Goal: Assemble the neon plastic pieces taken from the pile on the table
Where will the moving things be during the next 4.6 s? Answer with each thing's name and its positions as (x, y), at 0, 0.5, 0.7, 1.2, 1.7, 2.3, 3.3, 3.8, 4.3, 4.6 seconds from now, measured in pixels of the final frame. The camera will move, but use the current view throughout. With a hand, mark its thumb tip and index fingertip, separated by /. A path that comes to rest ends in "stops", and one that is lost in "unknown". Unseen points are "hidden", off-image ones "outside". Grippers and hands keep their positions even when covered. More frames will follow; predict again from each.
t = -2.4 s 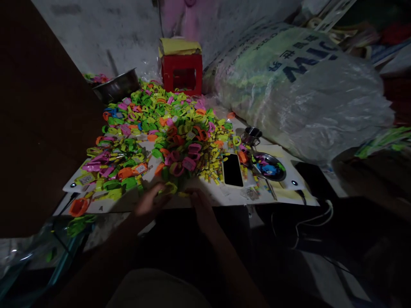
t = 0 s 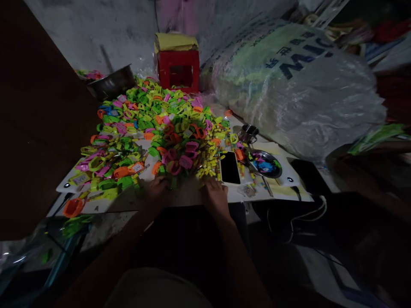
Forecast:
green plastic shell: (171, 181) (165, 191) (165, 198) (168, 201) (165, 205) hidden hidden hidden hidden hidden
small yellow plastic peg: (202, 183) (187, 198) (187, 203) (183, 203) (178, 211) hidden hidden hidden hidden hidden
orange plastic shell: (156, 168) (156, 168) (156, 168) (156, 168) (156, 168) (156, 168) (172, 193) (172, 195) (170, 204) (135, 176)
small yellow plastic peg: hidden hidden hidden hidden hidden hidden (191, 194) (191, 198) (182, 210) (151, 173)
left hand: (172, 190)/(169, 191) (174, 200)/(168, 184) (176, 204)/(163, 190) (177, 208)/(167, 192) (173, 209)/(169, 191) (127, 164)/(120, 153) (174, 199)/(173, 184) (174, 201)/(175, 187) (175, 205)/(175, 194) (141, 178)/(138, 173)
right hand: (204, 188)/(202, 184) (189, 200)/(186, 196) (187, 205)/(186, 200) (185, 207)/(183, 205) (175, 212)/(176, 210) (202, 188)/(202, 184) (192, 198)/(189, 192) (192, 201)/(190, 197) (181, 211)/(183, 210) (192, 191)/(193, 179)

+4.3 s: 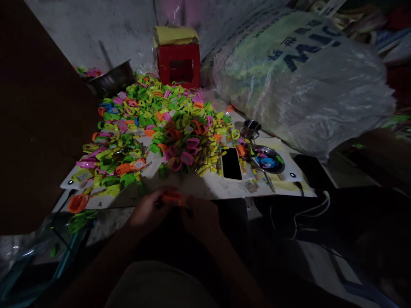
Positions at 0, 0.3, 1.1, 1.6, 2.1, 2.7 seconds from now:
orange plastic shell: (171, 198) (137, 171) (110, 157) stops
small yellow plastic peg: (184, 204) (152, 168) hidden hidden hidden hidden
lime plastic shell: hidden hidden (159, 169) (168, 194) (168, 197) (166, 204)
left hand: (177, 200)/(177, 189) (142, 174)/(139, 169) (163, 175)/(166, 175) (175, 198)/(171, 186) (177, 201)/(173, 189) (176, 206)/(171, 204)
right hand: (182, 205)/(184, 205) (193, 186)/(195, 175) (189, 184)/(189, 182) (183, 195)/(182, 191) (182, 198)/(182, 199) (176, 210)/(175, 212)

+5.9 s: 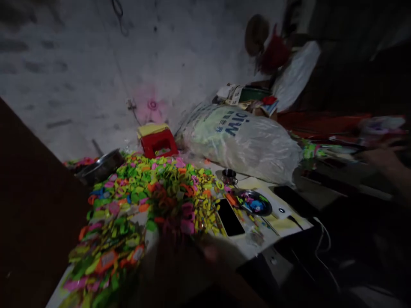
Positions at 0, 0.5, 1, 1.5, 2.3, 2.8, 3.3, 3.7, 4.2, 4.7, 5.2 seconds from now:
pink plastic shell: hidden (172, 240) (188, 266) (187, 275) (183, 283) (179, 295) (132, 279) (100, 267) stops
small yellow plastic peg: hidden (200, 240) (200, 258) (200, 263) (195, 272) hidden hidden hidden hidden hidden hidden
yellow plastic shell: hidden hidden hidden hidden (173, 243) (173, 243) (173, 243) (173, 243) (174, 246) (176, 260) (181, 281)

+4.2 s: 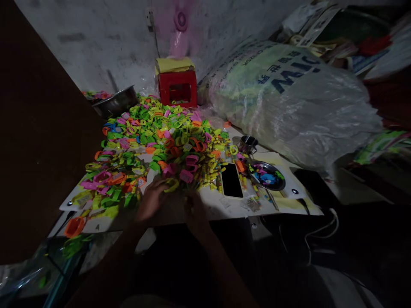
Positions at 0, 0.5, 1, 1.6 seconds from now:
yellow plastic shell: (171, 185) (169, 194) (170, 210) (160, 216)
small yellow plastic peg: hidden (182, 206) (185, 207) (173, 220)
left hand: (169, 193)/(173, 189) (165, 193)/(170, 184) (174, 215)/(176, 197) (171, 216)/(172, 218)
right hand: (187, 201)/(183, 191) (183, 207)/(182, 201) (189, 210)/(188, 209) (174, 224)/(174, 227)

